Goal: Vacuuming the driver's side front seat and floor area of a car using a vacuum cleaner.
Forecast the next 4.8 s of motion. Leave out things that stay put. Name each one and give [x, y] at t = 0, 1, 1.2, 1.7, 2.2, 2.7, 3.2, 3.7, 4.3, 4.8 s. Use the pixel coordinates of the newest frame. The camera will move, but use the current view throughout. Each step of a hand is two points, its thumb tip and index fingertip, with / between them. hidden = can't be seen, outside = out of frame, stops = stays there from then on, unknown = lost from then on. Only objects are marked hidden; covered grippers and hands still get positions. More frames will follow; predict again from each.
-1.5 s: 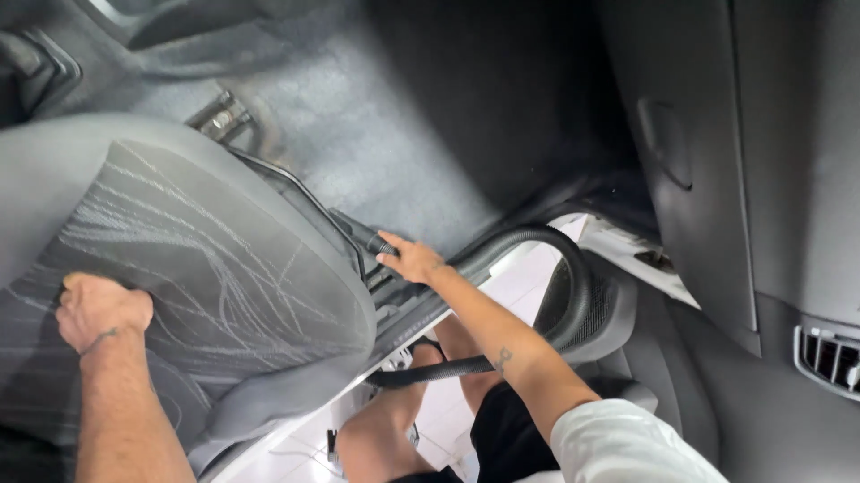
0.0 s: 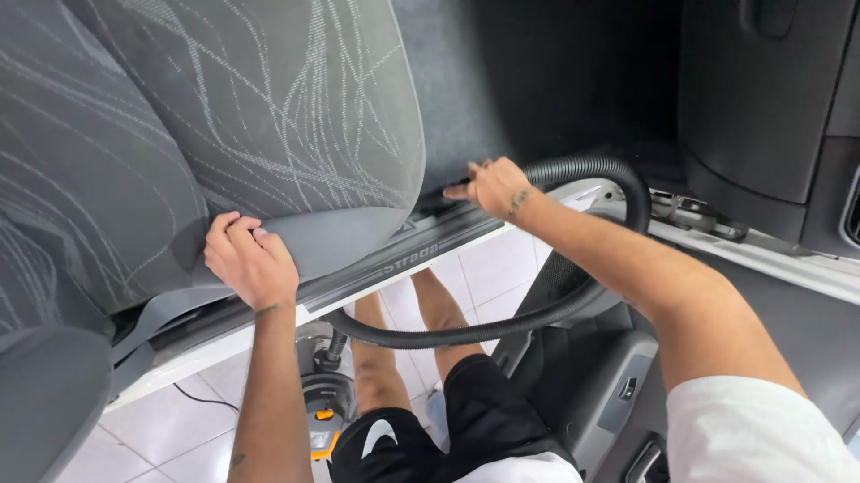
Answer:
black vacuum nozzle with hose: [443, 199] [438, 199] [428, 198] [508, 175] [538, 166] [446, 191] [457, 174] [416, 212] [392, 243] [208, 360]
left hand: [257, 232]/[256, 231] [255, 233]/[254, 233] [256, 232]/[254, 233] [256, 232]/[256, 231] [259, 230]/[257, 235] [261, 227]/[257, 231] [259, 230]/[254, 232] [258, 227]/[253, 226] [391, 316]/[391, 311] [231, 356]/[213, 368]
right hand: [470, 196]/[445, 192] [465, 208]/[445, 191] [452, 203]/[431, 190] [532, 169]/[522, 172] [536, 173]/[539, 173] [461, 181]/[469, 179] [467, 187]/[474, 175] [414, 237]/[418, 226] [394, 268]/[384, 247] [350, 246]/[359, 200]

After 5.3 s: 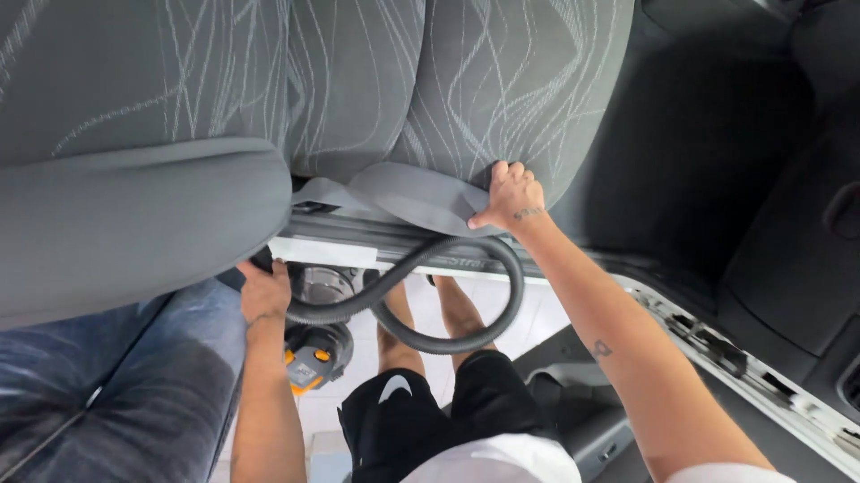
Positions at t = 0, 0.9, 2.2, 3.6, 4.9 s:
black vacuum nozzle with hose: [261, 259] [401, 263] [271, 267] [521, 252] [618, 249]
left hand: [286, 266]/[264, 265] [421, 283]/[401, 269] [290, 274]/[259, 260] [475, 279]/[472, 254] [479, 184]/[451, 158]
right hand: [466, 232]/[503, 186] [472, 220]/[506, 179] [469, 222]/[504, 172] [522, 279]/[524, 259] [621, 253]/[622, 250]

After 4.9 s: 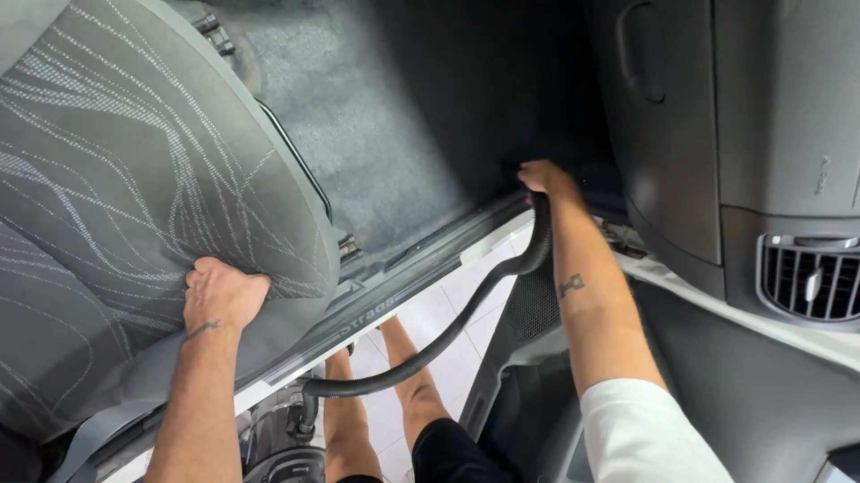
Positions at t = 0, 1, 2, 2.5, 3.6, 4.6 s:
black vacuum nozzle with hose: [519, 170] [482, 141] [418, 221] [470, 200] [348, 171] [342, 125]
right hand: [522, 174]/[525, 166] [486, 160]/[490, 146] [445, 225]/[434, 210] [469, 210]/[471, 198] [362, 186]/[362, 173] [346, 146]/[351, 132]

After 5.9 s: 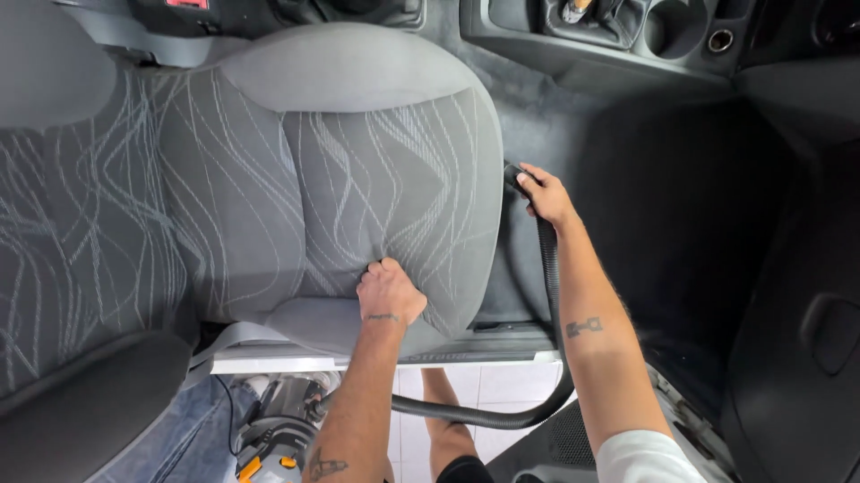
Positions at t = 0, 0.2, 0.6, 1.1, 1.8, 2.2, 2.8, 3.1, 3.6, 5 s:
black vacuum nozzle with hose: [515, 174] [513, 176] [524, 131] [527, 123] [551, 120] [555, 119] [481, 314] [516, 323] [489, 311] [529, 309]
left hand: [411, 290]/[392, 278] [410, 288]/[392, 278] [410, 288]/[394, 278] [412, 290]/[393, 278] [413, 288]/[397, 277] [413, 289]/[401, 277] [407, 288]/[397, 276] [391, 317]/[381, 307] [394, 376]/[384, 352] [407, 316]/[400, 301]
right hand: [518, 175]/[519, 165] [520, 176]/[521, 167] [522, 142]/[528, 117] [532, 142]/[536, 118] [555, 156]/[565, 130] [559, 143]/[568, 117] [476, 291]/[486, 281] [513, 334]/[526, 320] [478, 312]/[492, 301] [522, 319]/[537, 309]

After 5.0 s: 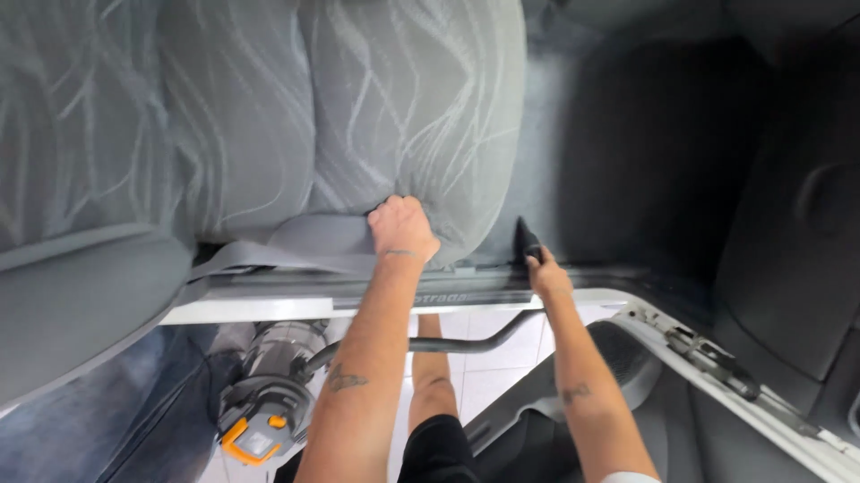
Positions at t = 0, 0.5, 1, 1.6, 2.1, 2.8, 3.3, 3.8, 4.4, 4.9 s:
black vacuum nozzle with hose: [529, 246] [356, 275] [476, 268] [519, 259] [389, 277] [540, 275] [299, 257] [264, 213] [250, 171] [393, 98]
left hand: [421, 231]/[412, 219] [422, 231]/[414, 214] [423, 229]/[415, 211] [420, 226]/[412, 208] [417, 218]/[415, 213] [418, 223]/[413, 212] [319, 268]/[307, 261] [294, 244]/[274, 209] [295, 207]/[256, 171] [414, 139]/[393, 89]
right hand: [524, 254]/[537, 247] [401, 293]/[407, 280] [486, 277]/[491, 268] [513, 269]/[521, 260] [424, 308]/[427, 302] [546, 293]/[543, 267] [371, 281]/[369, 240] [420, 213]/[460, 172] [425, 206]/[463, 168] [456, 186]/[475, 161]

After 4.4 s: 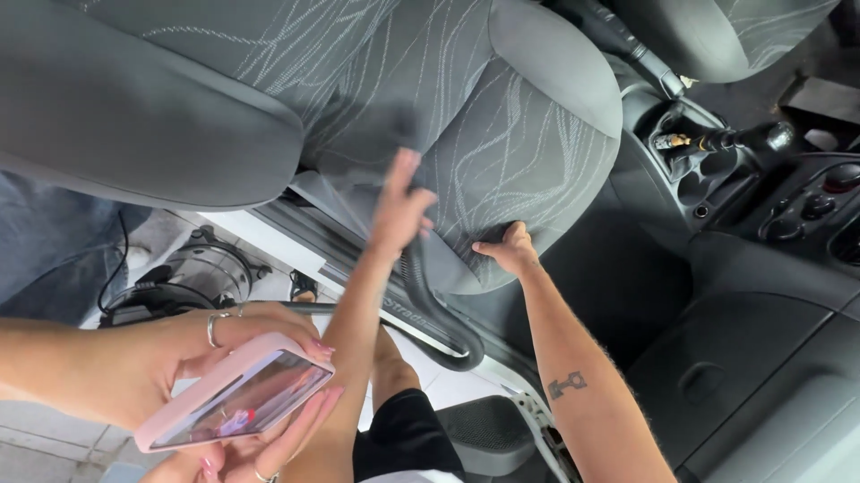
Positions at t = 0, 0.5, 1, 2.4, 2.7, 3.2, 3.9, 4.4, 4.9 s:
black vacuum nozzle with hose: [410, 150] [529, 173] [519, 136] [395, 146] [526, 117] [326, 132] [519, 127] [547, 272] [545, 314]
left hand: [427, 197]/[408, 151] [526, 207]/[528, 167] [516, 173]/[520, 145] [423, 178]/[409, 148] [536, 157]/[540, 115] [354, 172]/[333, 144] [521, 160]/[516, 128] [538, 287]/[533, 260] [602, 199]/[593, 195]
right hand: [473, 246]/[508, 237] [489, 243]/[509, 234] [497, 242]/[511, 232] [481, 245]/[515, 234] [479, 239]/[512, 228] [471, 246]/[507, 235] [475, 254]/[506, 245] [542, 281]/[530, 270] [532, 318]/[534, 316]

